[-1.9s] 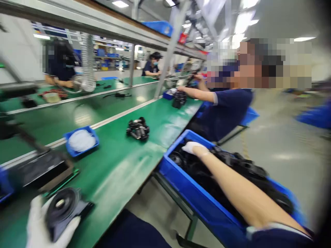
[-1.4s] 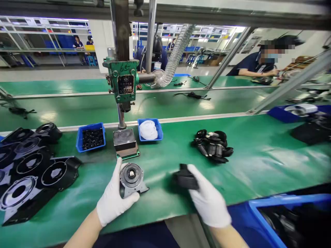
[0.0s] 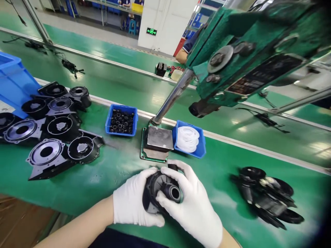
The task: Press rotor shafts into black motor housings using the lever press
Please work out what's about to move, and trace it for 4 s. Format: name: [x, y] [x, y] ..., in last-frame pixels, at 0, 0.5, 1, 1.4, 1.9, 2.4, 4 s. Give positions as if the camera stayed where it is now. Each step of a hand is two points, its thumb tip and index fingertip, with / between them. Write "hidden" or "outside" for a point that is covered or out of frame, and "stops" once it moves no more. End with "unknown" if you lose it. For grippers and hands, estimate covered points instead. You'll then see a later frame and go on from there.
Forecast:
black motor housing: [150, 198] [148, 198] [156, 201] [171, 139] [173, 136] [175, 131] [139, 192]
black pump cover with spout: [165, 191] [162, 190] [168, 191] [178, 127] [182, 125] [184, 123] [147, 182]
left hand: [159, 223]/[157, 171] [161, 222]/[156, 167] [157, 209]/[170, 178] [175, 148]/[177, 116] [177, 145]/[178, 114] [178, 145]/[176, 113] [130, 206]/[143, 162]
right hand: [161, 191]/[162, 171] [158, 192]/[161, 171] [168, 196]/[170, 157] unknown

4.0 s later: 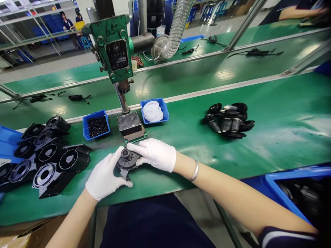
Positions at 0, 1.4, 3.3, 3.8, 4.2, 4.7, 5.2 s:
black motor housing: [126, 167] [151, 154] hidden hidden hidden hidden hidden
black pump cover with spout: [128, 157] [158, 150] hidden hidden hidden hidden hidden
rotor shaft with black impeller: hidden hidden hidden hidden [252, 102] [164, 157] [142, 164]
left hand: [128, 181]/[121, 146] [147, 164]/[142, 142] unknown
right hand: [134, 163]/[127, 146] [161, 139]/[154, 133] [235, 119]/[242, 115] [230, 113]/[239, 113] [252, 96]/[257, 97] [156, 162]/[149, 145] [151, 173]/[144, 150]

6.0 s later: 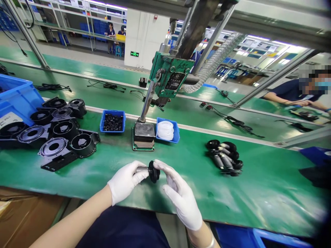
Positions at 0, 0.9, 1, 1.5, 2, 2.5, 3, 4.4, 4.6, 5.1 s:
rotor shaft with black impeller: [150, 172] [146, 168] [142, 164] [148, 153] [150, 151] [163, 144] [169, 141] [154, 150] [155, 149] [157, 148]
left hand: [149, 172]/[148, 169] [143, 171]/[142, 167] [138, 166]/[137, 163] [116, 118]/[113, 118] [115, 121]/[115, 117] [142, 139]/[141, 139] [171, 162]/[164, 164] [145, 141]/[142, 143] [146, 140]/[142, 134] [140, 146]/[137, 132]
right hand: [165, 184]/[160, 167] [152, 174]/[152, 168] [149, 172]/[148, 167] [156, 158]/[158, 153] [157, 157]/[158, 150] [166, 147]/[172, 146] [172, 150]/[178, 147] [162, 160]/[165, 154] [162, 157]/[167, 151] [163, 154]/[168, 151]

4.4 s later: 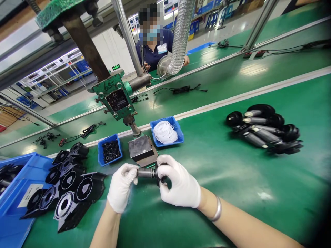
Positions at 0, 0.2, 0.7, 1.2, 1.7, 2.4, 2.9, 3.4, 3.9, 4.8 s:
rotor shaft with black impeller: [151, 173] [151, 173] [152, 170] [154, 166] [158, 174] [172, 193] [156, 211] [157, 221] [153, 198] [154, 194]
small black rubber bushing: [137, 173] [137, 171] [137, 169] [140, 165] [142, 172] [154, 189] hidden hidden hidden hidden
black motor housing: [89, 188] [89, 188] [89, 188] [104, 192] [134, 198] [129, 191] [123, 213] [136, 221] [151, 204] [153, 200]
left hand: [136, 167]/[137, 168] [135, 167]/[133, 158] [132, 177]/[125, 160] [111, 192]/[109, 193] [142, 204]/[148, 186] [129, 180]/[131, 178] [114, 205]/[121, 195] [131, 214]/[134, 204] [140, 176]/[146, 176] [164, 217]/[136, 173]
right hand: [165, 182]/[161, 176] [164, 177]/[163, 172] [162, 174]/[163, 170] [156, 169]/[163, 163] [162, 180]/[171, 169] [176, 198]/[186, 190] [167, 220]/[173, 215] [165, 234]/[159, 222] [155, 207]/[144, 190] [156, 214]/[144, 178]

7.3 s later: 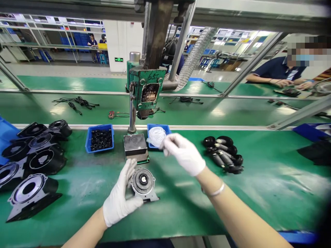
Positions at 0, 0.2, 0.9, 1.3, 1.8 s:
thin white sealing ring: [158, 143] [143, 180] [143, 181] hidden hidden
left hand: [142, 197]/[129, 161] [136, 183]/[138, 174] [135, 189]/[135, 191] [131, 196]/[127, 169] [147, 192]/[138, 164]
right hand: [162, 142]/[162, 147] [150, 171]/[150, 175] [146, 204]/[150, 195] [159, 194]/[167, 195] [190, 176]/[174, 181]

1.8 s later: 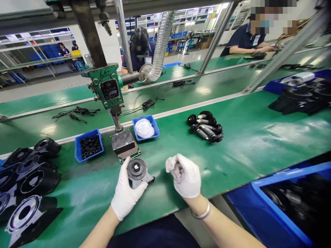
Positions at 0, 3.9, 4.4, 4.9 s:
left hand: [142, 180]/[128, 158] [131, 146]/[124, 129] stops

